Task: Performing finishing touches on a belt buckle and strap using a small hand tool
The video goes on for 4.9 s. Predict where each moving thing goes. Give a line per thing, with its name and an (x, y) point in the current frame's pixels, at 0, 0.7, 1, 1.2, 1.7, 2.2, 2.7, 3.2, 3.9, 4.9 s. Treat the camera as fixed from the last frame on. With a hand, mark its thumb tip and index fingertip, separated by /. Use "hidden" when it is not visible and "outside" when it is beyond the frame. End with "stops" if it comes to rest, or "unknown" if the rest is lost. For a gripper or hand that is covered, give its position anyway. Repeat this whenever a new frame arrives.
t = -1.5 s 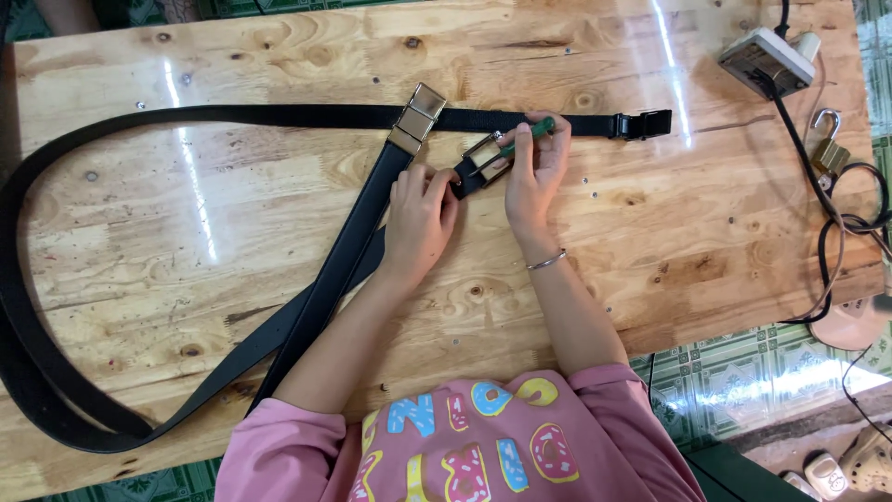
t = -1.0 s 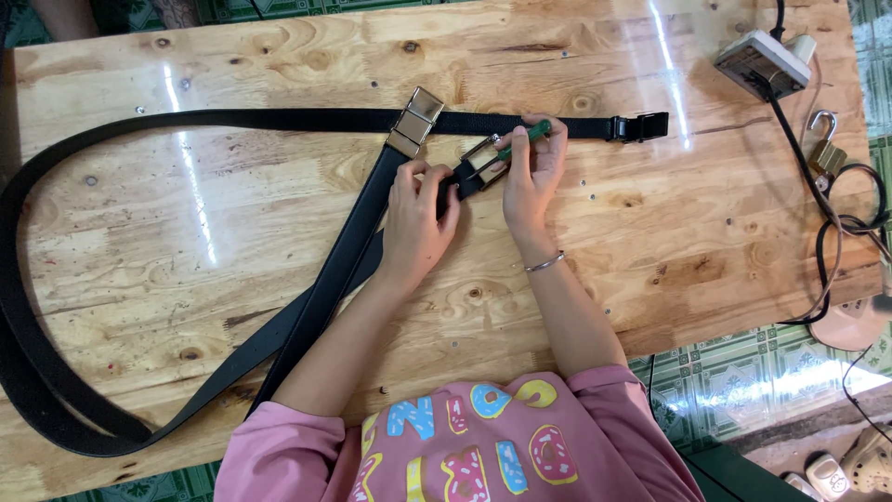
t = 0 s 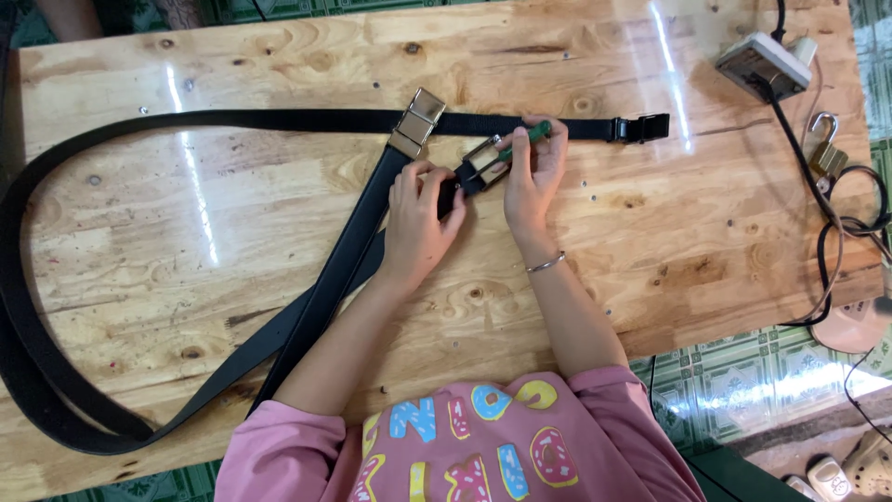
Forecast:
small green-handled screwdriver: (510, 149) (509, 157) (509, 156) (502, 165) (481, 180) stops
right hand: (524, 130)/(528, 122) (500, 153)/(507, 136) (501, 151)/(509, 136) (487, 160)/(497, 143) (477, 198)/(477, 149) (494, 180)/(478, 146) (494, 176)/(478, 151) (492, 177)/(481, 163) (501, 171)/(492, 151) (495, 172)/(483, 152)

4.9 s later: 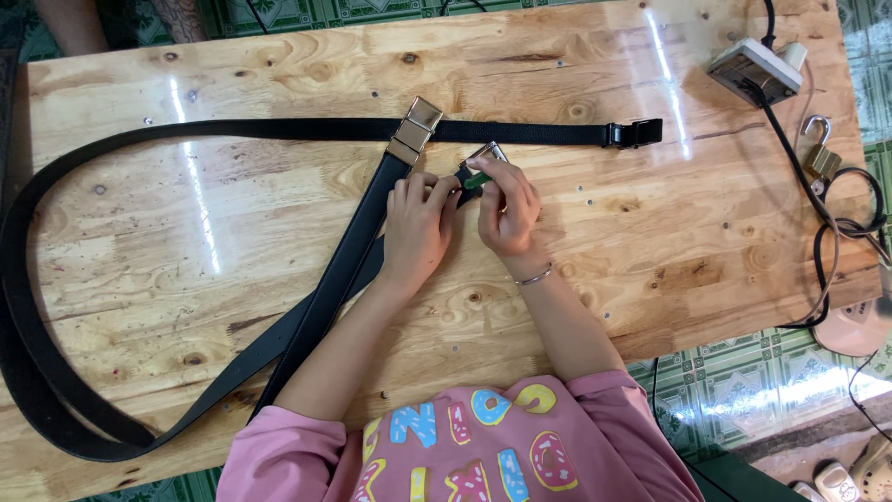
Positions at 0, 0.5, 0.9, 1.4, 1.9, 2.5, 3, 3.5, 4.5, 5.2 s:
left hand: (458, 192)/(456, 188) (457, 192)/(457, 189) (456, 193)/(458, 189) (457, 192)/(458, 190) (460, 192)/(459, 193) (459, 194)/(459, 193) (464, 198)/(453, 167) stops
right hand: (490, 178)/(478, 159) (490, 183)/(479, 162) (483, 180)/(484, 165) (495, 177)/(486, 158) (497, 179)/(475, 162) (489, 182)/(488, 160) (483, 173)/(498, 165) (500, 175)/(481, 152) (496, 176)/(483, 155) (477, 174)/(484, 161)

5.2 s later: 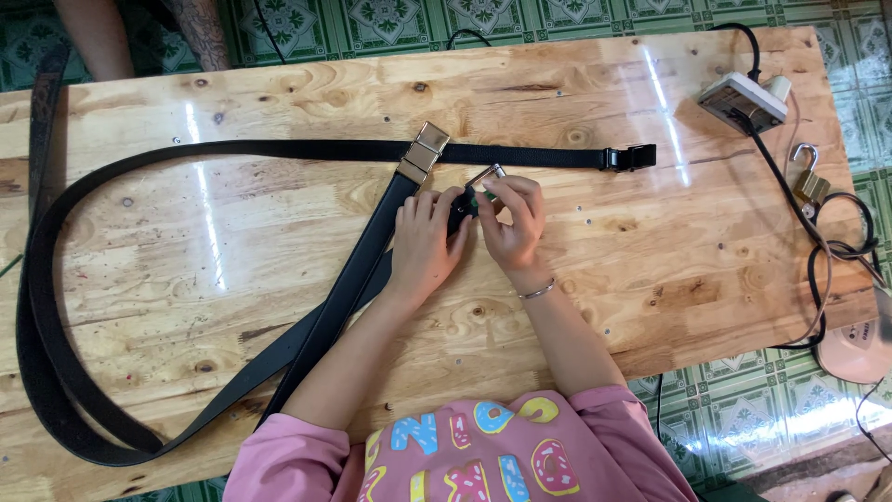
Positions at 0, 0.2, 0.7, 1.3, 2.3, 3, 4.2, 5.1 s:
right hand: (481, 191)/(488, 179) (498, 193)/(486, 177) (489, 197)/(482, 179) (485, 194)/(490, 179) (481, 194)/(490, 177) (499, 193)/(483, 178) (497, 188)/(489, 165) (483, 196)/(476, 177)

